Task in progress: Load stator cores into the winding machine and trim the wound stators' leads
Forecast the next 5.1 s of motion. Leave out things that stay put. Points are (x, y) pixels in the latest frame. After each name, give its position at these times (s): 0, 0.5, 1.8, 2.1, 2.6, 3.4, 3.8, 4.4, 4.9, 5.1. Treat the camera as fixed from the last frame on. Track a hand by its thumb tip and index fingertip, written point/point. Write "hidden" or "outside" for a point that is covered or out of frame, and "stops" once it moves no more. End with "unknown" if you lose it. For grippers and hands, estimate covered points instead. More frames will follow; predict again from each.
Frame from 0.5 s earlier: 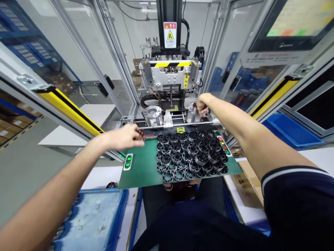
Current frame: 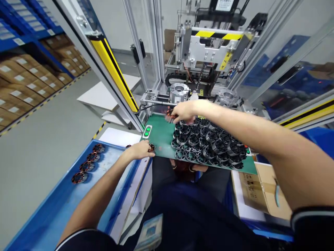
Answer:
copper-wound stator: (151, 149) (156, 137) stops
copper-wound stator: (171, 114) (161, 127) stops
bare stator core: hidden hidden (210, 140) (213, 143) (222, 129) (236, 87) (234, 88) stops
bare stator core: hidden hidden (188, 143) (190, 146) (183, 143) (166, 146) (181, 137) (181, 138) (175, 149) (176, 149)
left hand: (154, 155)/(147, 157) (157, 143)/(154, 137) (192, 155)/(182, 151) (194, 158)/(184, 154) (184, 145)/(176, 143) (160, 144)/(165, 143) (172, 129)/(189, 132) (170, 132)/(190, 135) (167, 143)/(179, 142) (168, 143)/(179, 143)
right hand: (174, 125)/(177, 120) (172, 131)/(170, 125) (212, 148)/(207, 130) (218, 150)/(205, 135) (223, 134)/(214, 119) (228, 96)/(234, 90) (231, 89)/(237, 92) (227, 103)/(246, 97) (231, 98)/(228, 87) (230, 99)/(228, 88)

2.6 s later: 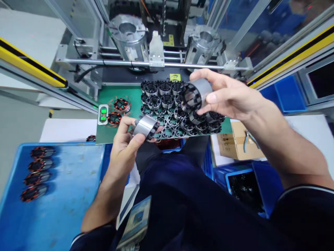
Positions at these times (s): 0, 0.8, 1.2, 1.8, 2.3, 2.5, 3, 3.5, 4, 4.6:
bare stator core: (197, 95) (214, 19) (211, 23) (211, 22) (210, 22) (211, 26) (206, 35) stops
bare stator core: (146, 128) (126, 133) (136, 120) (138, 121) (137, 137) (139, 136) (134, 137) (141, 118) (133, 123) (122, 1)
left hand: (143, 133)/(137, 128) (114, 136)/(127, 129) (107, 114)/(152, 108) (108, 119)/(157, 111) (119, 135)/(144, 124) (122, 133)/(146, 125) (119, 132)/(143, 125) (116, 112)/(139, 108) (112, 115)/(152, 111) (126, 123)/(109, 116)
right hand: (199, 104)/(185, 79) (204, 39)/(212, 28) (208, 26)/(216, 32) (203, 54)/(227, 38) (208, 44)/(203, 25) (207, 45)/(204, 26) (191, 4)/(190, 8) outside (128, 129)/(118, 127) (116, 30)/outside

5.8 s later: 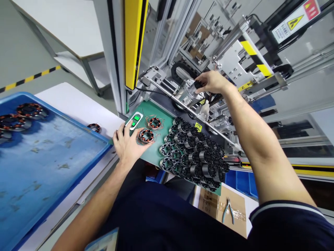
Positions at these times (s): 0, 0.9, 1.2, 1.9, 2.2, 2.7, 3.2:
copper-wound stator: (146, 137) (146, 137) (148, 135) (144, 141) (140, 143) (139, 145) (153, 196)
left hand: (150, 140)/(143, 130) (150, 140)/(143, 129) (149, 139)/(142, 130) (146, 137)/(138, 131) (146, 138)/(137, 133) (146, 139)/(136, 131) (152, 191)/(149, 177)
right hand: (192, 93)/(193, 81) (178, 66)/(178, 62) (233, 68)/(221, 61) (232, 100)/(227, 105) (259, 137)/(249, 138) (221, 178)/(221, 172) (219, 177)/(220, 169)

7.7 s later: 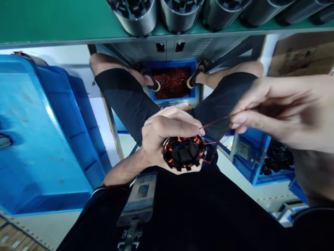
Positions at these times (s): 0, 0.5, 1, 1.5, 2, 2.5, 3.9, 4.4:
copper-wound stator: (184, 151) (181, 145) (177, 137) (175, 127) (177, 139) (198, 117) (140, 139) hidden

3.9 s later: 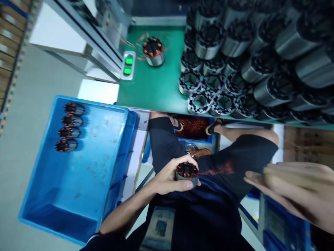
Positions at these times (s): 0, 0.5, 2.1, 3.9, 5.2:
copper-wound stator: (187, 174) (113, 167) (180, 108) hidden hidden
copper-wound stator: (153, 52) (150, 53) (212, 172) (212, 155) (207, 154)
left hand: (197, 188)/(197, 173) (117, 158)/(146, 149) (231, 209)/(217, 145) (226, 177)/(211, 144) (215, 161)/(211, 146)
right hand: (255, 189)/(256, 195) (142, 62)/(149, 60) (240, 193)/(244, 159) (230, 176)/(231, 173) (217, 192)/(223, 192)

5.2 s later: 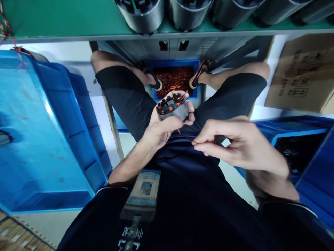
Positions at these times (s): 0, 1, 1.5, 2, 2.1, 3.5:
copper-wound stator: (173, 108) (175, 126) (176, 135) (174, 131) (181, 139) (199, 119)

